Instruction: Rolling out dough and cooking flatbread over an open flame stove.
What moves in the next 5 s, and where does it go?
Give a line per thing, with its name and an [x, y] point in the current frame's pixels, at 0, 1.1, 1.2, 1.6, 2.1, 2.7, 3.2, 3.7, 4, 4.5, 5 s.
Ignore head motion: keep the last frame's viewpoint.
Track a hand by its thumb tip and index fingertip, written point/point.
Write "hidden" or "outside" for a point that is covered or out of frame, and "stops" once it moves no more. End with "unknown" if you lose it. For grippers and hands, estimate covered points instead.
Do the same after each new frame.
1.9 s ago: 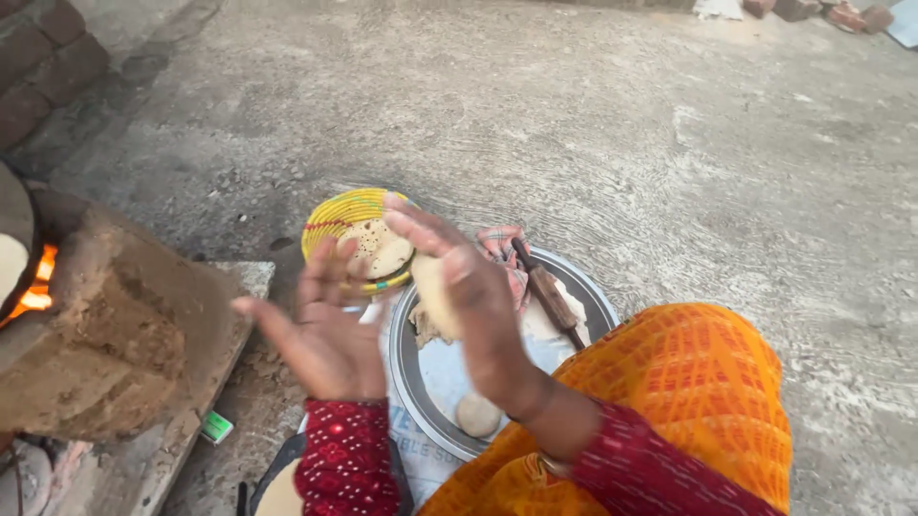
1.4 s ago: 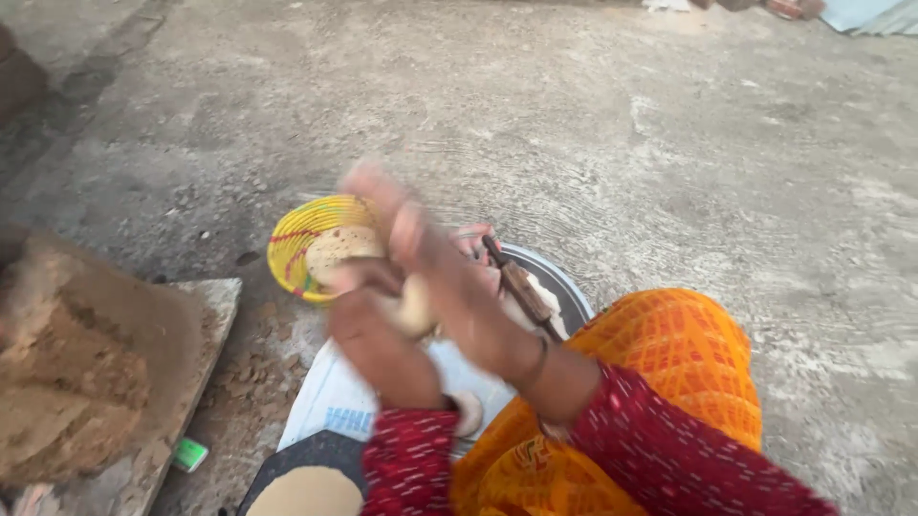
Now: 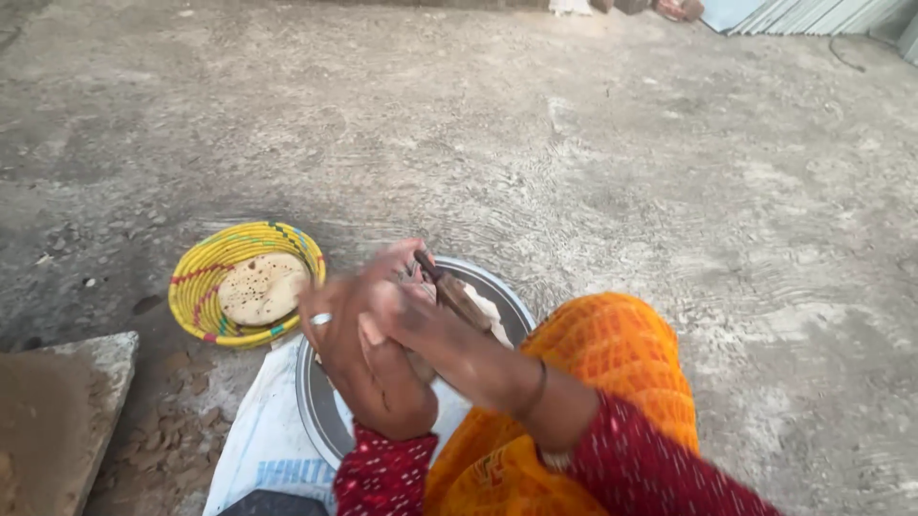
smooth dough ball: hidden [472, 356] [490, 335] [432, 323] [401, 339] [405, 330] [365, 366] [312, 363] [315, 392] [312, 406] [329, 394]
left hand: [352, 318]/[362, 247] [351, 308]/[372, 233] [307, 310]/[353, 232] [353, 294]/[386, 227] [312, 285]/[368, 260] [331, 293]/[369, 259] [242, 317]/[278, 247] [114, 413]/[197, 279] [139, 406]/[236, 293] [132, 415]/[195, 321] [186, 405]/[239, 321]
right hand: [389, 322]/[370, 343] [512, 266]/[408, 274] [560, 255]/[431, 251] [373, 302]/[391, 154] [404, 265]/[356, 237] [386, 266]/[343, 230] [327, 321]/[298, 241] [251, 306]/[211, 245] [251, 344]/[218, 321] [268, 382]/[224, 354] [271, 351]/[241, 336]

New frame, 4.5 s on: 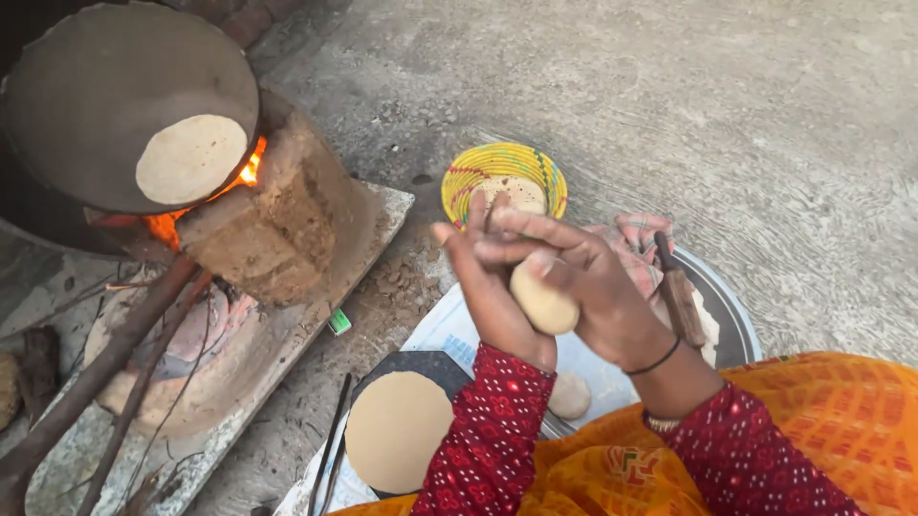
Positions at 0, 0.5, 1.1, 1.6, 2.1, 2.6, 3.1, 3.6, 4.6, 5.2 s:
smooth dough ball: [544, 297] [561, 297] [536, 313] [564, 277] [541, 278] [511, 266] [450, 314] [521, 302] [320, 345] [320, 345]
partly cooked flatbread: [191, 159] [191, 159] [191, 159] [191, 159] [191, 159] [191, 159] [191, 159] [191, 159] [91, 137] [99, 173]
left hand: [434, 236]/[483, 192] [461, 248]/[509, 207] [403, 219]/[507, 159] [396, 221]/[509, 163] [421, 226]/[513, 187] [463, 226]/[512, 195] [435, 210]/[448, 144] [441, 218]/[464, 216] [150, 228]/[138, 204] [151, 270]/[165, 246]
right hand: [532, 258]/[503, 223] [536, 238]/[511, 217] [530, 274]/[524, 223] [528, 266]/[519, 189] [542, 224]/[548, 175] [550, 204]/[531, 184] [540, 226]/[489, 144] [521, 263]/[530, 250] [154, 169]/[148, 170] [160, 182]/[164, 175]

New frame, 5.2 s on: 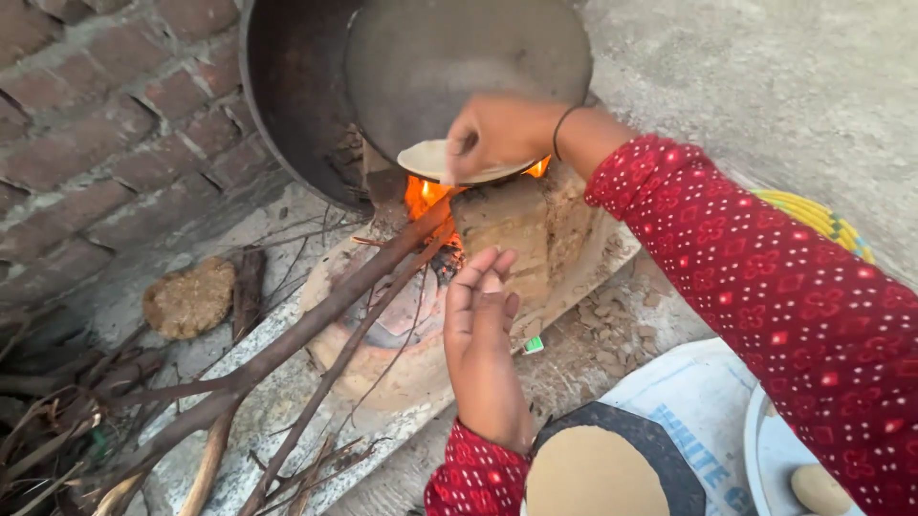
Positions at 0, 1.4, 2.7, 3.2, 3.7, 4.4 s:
partly cooked flatbread: [456, 161] [683, 416] stops
rolled raw flatbread: [594, 479] [566, 481] [463, 130] [453, 141] stops
thick forked firewood branch: [316, 322] [316, 322] [316, 322] [316, 322] [287, 342] [304, 357]
left hand: [486, 282]/[489, 254] [502, 428]/[505, 409] [375, 305]/[361, 277] [427, 344]/[405, 315] [386, 320]/[340, 265] [392, 332]/[358, 286]
right hand: [462, 172]/[464, 166] [598, 442]/[602, 423] [433, 136]/[437, 105] [442, 248]/[440, 229] [452, 360]/[447, 337] [460, 373]/[451, 331]

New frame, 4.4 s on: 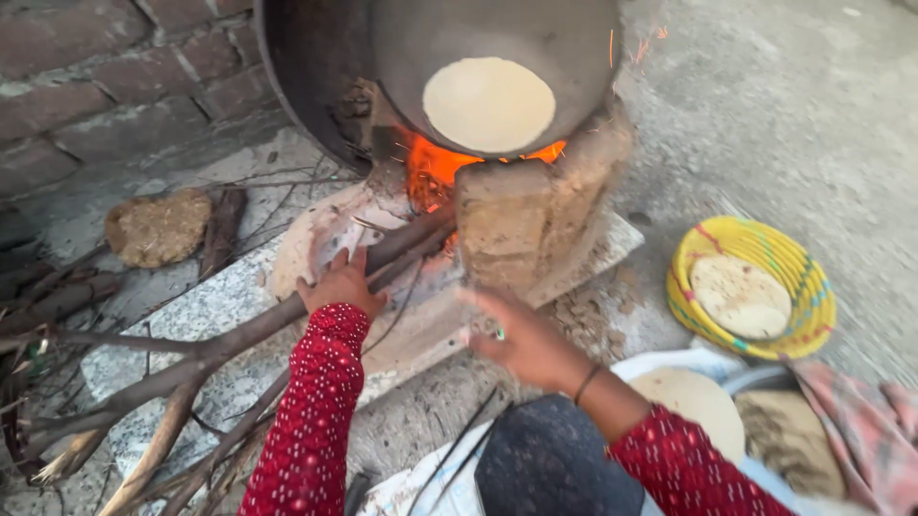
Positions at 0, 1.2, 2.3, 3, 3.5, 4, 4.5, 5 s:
slightly flattened dough ball: outside outside outside hidden hidden hidden [691, 486] outside
partly cooked flatbread: [688, 410] [650, 391] [498, 337] [422, 175] [437, 174] stops
metal tongs: [459, 451] [447, 425] [409, 422] [382, 185] [402, 178] [452, 232] [622, 312] [623, 312]
left hand: [388, 297]/[359, 245] [436, 473]/[416, 446] [395, 465]/[378, 429] [359, 218]/[362, 193] [399, 202]/[382, 193] [475, 293]/[460, 297] [621, 359]/[610, 357] [625, 356]/[615, 356]
right hand: [465, 346]/[459, 303] [670, 383]/[710, 367] [574, 272]/[555, 283] [530, 315]/[500, 301] [529, 300]/[497, 299] [587, 275]/[540, 274] [679, 491]/[676, 476] outside

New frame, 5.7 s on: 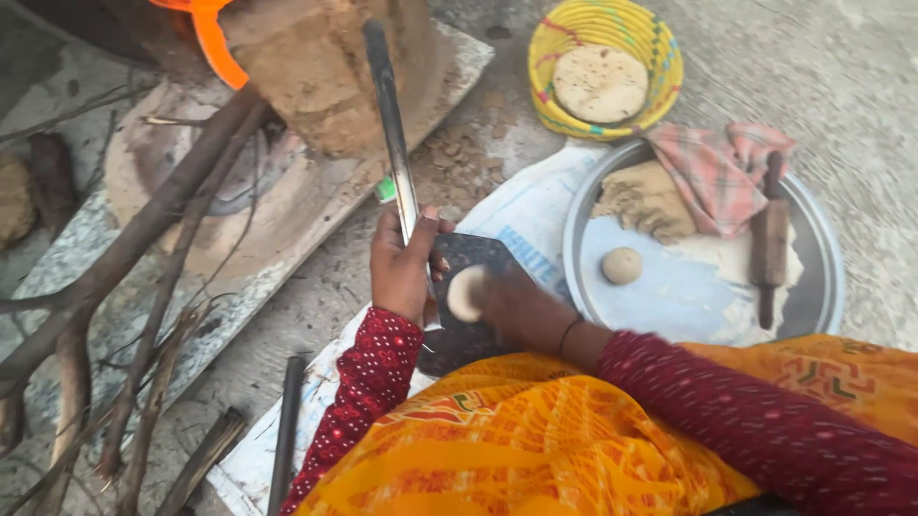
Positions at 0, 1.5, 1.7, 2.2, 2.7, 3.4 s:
slightly flattened dough ball: [469, 292] [478, 332] stops
partly cooked flatbread: [218, 50] [218, 50] [229, 89] [243, 81] [234, 85] [234, 85]
metal tongs: [397, 158] [213, 180] [220, 128] [211, 115] [173, 175] [246, 156]
left hand: [430, 213]/[428, 214] [229, 224]/[197, 229] [237, 188]/[207, 185] [221, 156]/[200, 141] [208, 190]/[216, 205] [302, 165]/[288, 175]
right hand: [496, 313]/[479, 295] [328, 233]/[314, 211] [344, 236]/[335, 219] [389, 224]/[381, 206] [393, 174]/[414, 179] [360, 207]/[346, 167]

